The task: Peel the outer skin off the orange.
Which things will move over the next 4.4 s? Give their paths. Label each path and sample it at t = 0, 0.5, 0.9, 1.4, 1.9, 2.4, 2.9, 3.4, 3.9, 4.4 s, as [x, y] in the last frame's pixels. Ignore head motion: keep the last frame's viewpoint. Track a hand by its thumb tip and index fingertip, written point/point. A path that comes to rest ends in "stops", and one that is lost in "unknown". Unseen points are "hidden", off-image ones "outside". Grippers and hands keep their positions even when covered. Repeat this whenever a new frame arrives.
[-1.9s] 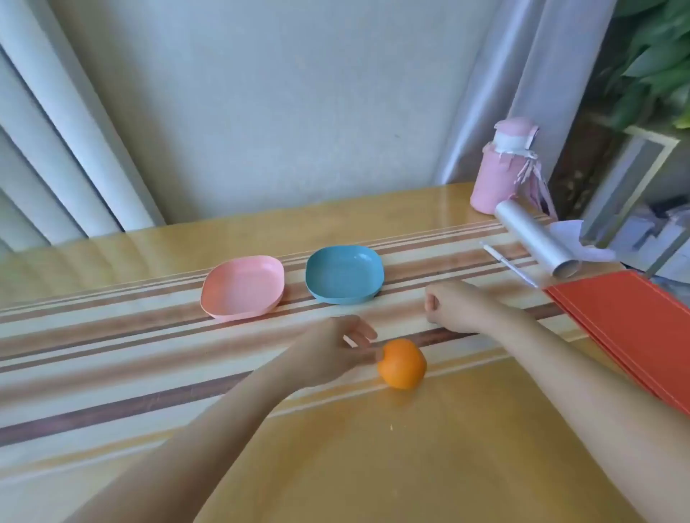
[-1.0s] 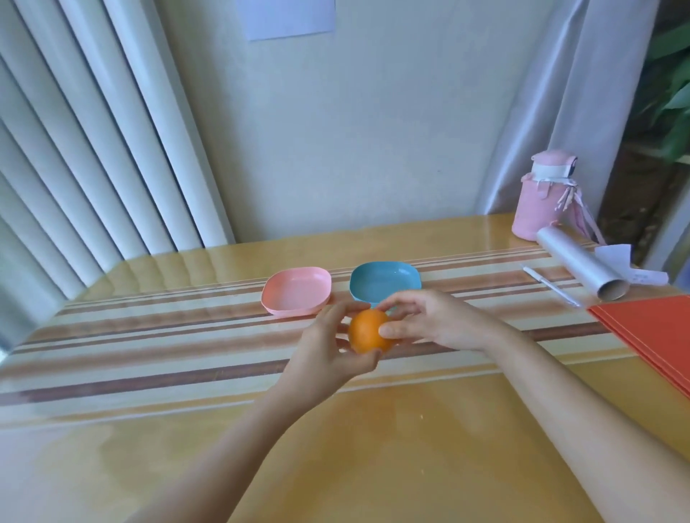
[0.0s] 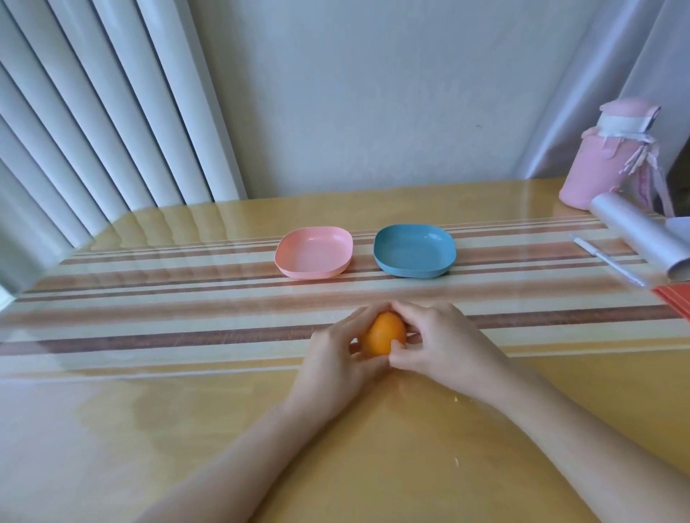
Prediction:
left hand: [393, 355]/[394, 303] [401, 360]/[396, 305] [403, 365]/[389, 302] [389, 370]/[381, 307] [399, 366]/[384, 304] [395, 373]/[380, 305] [392, 365]/[381, 300] [400, 367]/[385, 302] [388, 355]/[376, 301] [400, 353]/[382, 299]
right hand: [384, 342]/[375, 316] [389, 337]/[378, 296] [385, 336]/[375, 287] [388, 346]/[378, 297] [391, 335]/[375, 289] [403, 328]/[378, 291] [391, 337]/[375, 294] [396, 335]/[376, 291] [426, 317]/[401, 308] [406, 319]/[391, 302]

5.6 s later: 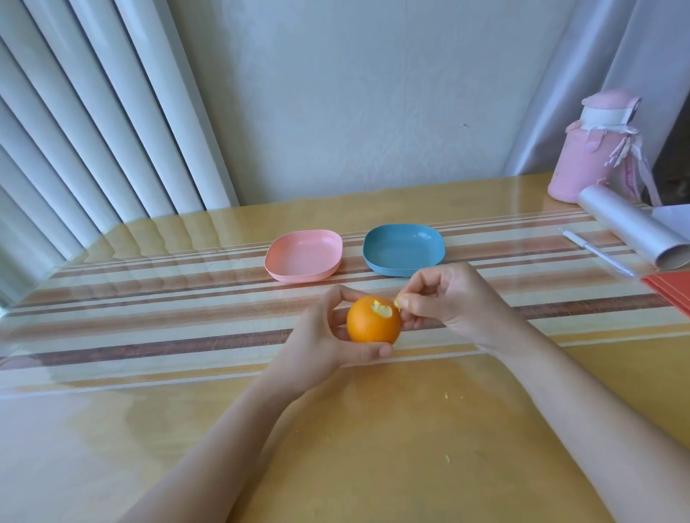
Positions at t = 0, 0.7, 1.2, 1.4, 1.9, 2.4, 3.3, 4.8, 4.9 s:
orange: [374, 321] [364, 315] [367, 317] [367, 316] [374, 317] [361, 314] [377, 317] [364, 317] [365, 317]
left hand: [392, 358]/[370, 308] [381, 341]/[369, 303] [389, 349]/[371, 287] [390, 347]/[373, 292] [398, 346]/[377, 293] [386, 339]/[356, 290] [406, 343]/[376, 294] [395, 342]/[368, 292] [395, 341]/[368, 292]
right hand: [394, 307]/[398, 307] [422, 295]/[400, 302] [383, 312]/[374, 288] [383, 302]/[375, 287] [393, 290]/[390, 293] [404, 294]/[420, 295] [391, 305]/[384, 285] [432, 293]/[391, 277] [439, 297]/[392, 284]

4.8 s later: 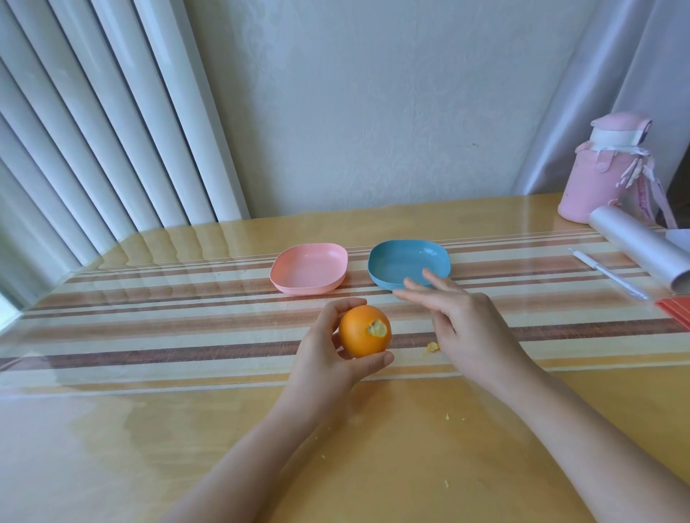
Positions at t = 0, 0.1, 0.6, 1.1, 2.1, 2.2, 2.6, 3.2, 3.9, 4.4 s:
orange: [364, 331] [365, 331] [368, 337] [373, 345] [376, 348] [377, 347] [374, 343] [376, 338] [357, 328] [365, 341]
left hand: [395, 358]/[369, 306] [395, 357]/[369, 306] [393, 368]/[377, 307] [395, 373]/[381, 311] [395, 385]/[386, 315] [400, 382]/[388, 315] [399, 379]/[386, 309] [403, 377]/[386, 306] [380, 347]/[376, 332] [392, 372]/[374, 314]
right hand: [435, 310]/[394, 292] [442, 314]/[394, 299] [383, 337]/[375, 308] [395, 349]/[374, 317] [395, 351]/[376, 318] [396, 349]/[377, 323] [394, 335]/[376, 313] [404, 325]/[388, 314] [409, 313]/[400, 314] [382, 344]/[373, 295]

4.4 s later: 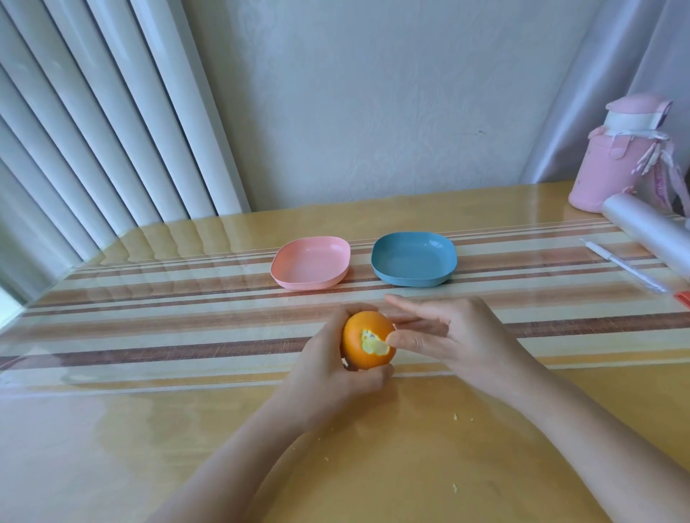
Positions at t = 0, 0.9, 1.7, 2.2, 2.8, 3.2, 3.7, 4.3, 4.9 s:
orange: [369, 340] [370, 346] [366, 356] [371, 370] [359, 346] [367, 343] [372, 346] [374, 343] [375, 350]
left hand: [397, 371]/[378, 311] [389, 372]/[362, 322] [385, 387]/[363, 332] [384, 406]/[380, 346] [396, 381]/[365, 322] [396, 374]/[376, 318] [395, 377]/[378, 320] [398, 375]/[374, 331] [401, 381]/[374, 338]
right hand: [386, 343]/[377, 292] [386, 345]/[373, 318] [386, 361]/[371, 336] [405, 355]/[407, 369] [394, 324]/[374, 307] [373, 357]/[357, 298] [396, 346]/[379, 325] [384, 333]/[371, 310] [399, 327]/[411, 340]

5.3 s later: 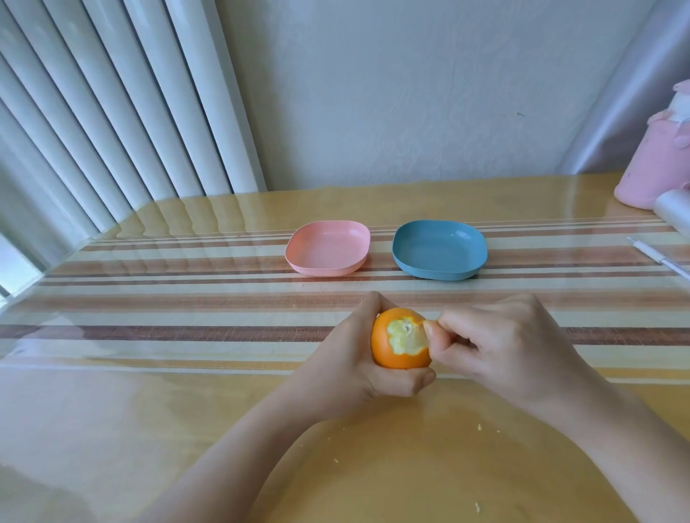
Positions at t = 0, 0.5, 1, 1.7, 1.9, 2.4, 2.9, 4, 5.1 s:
orange: [401, 340] [410, 324] [387, 314] [394, 334] [387, 330] [389, 323] [382, 321] [396, 348] [379, 333]
left hand: [434, 379]/[408, 328] [445, 359]/[420, 303] [414, 348]/[393, 283] [413, 366]/[396, 311] [411, 361]/[390, 309] [403, 357]/[382, 301] [400, 354]/[380, 292] [418, 382]/[397, 321] [416, 363]/[388, 302]
right hand: [432, 313]/[464, 346] [448, 305]/[472, 335] [440, 301]/[440, 310] [420, 328]/[405, 308] [417, 318]/[396, 299] [415, 327]/[395, 300] [401, 328]/[383, 292] [433, 334]/[427, 343] [392, 350]/[379, 333]

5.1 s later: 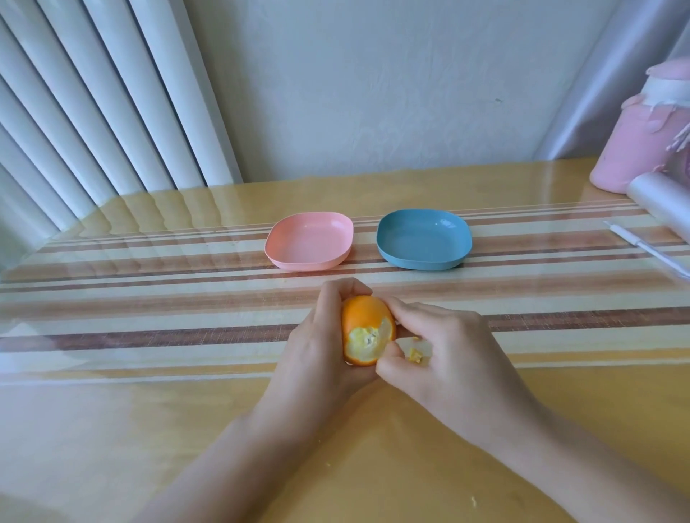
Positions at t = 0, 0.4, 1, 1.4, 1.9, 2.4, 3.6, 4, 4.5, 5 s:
orange: [368, 330] [371, 336] [372, 338] [369, 337] [382, 346] [375, 337] [368, 333] [380, 337] [379, 343] [388, 347]
left hand: [407, 359]/[376, 297] [406, 367]/[374, 304] [408, 376]/[377, 305] [406, 374]/[374, 305] [417, 386]/[391, 318] [414, 381]/[395, 308] [405, 360]/[362, 309] [416, 366]/[377, 309] [421, 380]/[382, 314] [414, 391]/[391, 320]
right hand: [382, 347]/[367, 330] [408, 329]/[376, 308] [400, 338]/[378, 322] [393, 339]/[375, 307] [421, 326]/[451, 357] [435, 292]/[420, 309] [386, 343]/[361, 299] [403, 347]/[372, 304] [388, 360]/[368, 290] [420, 347]/[385, 316]

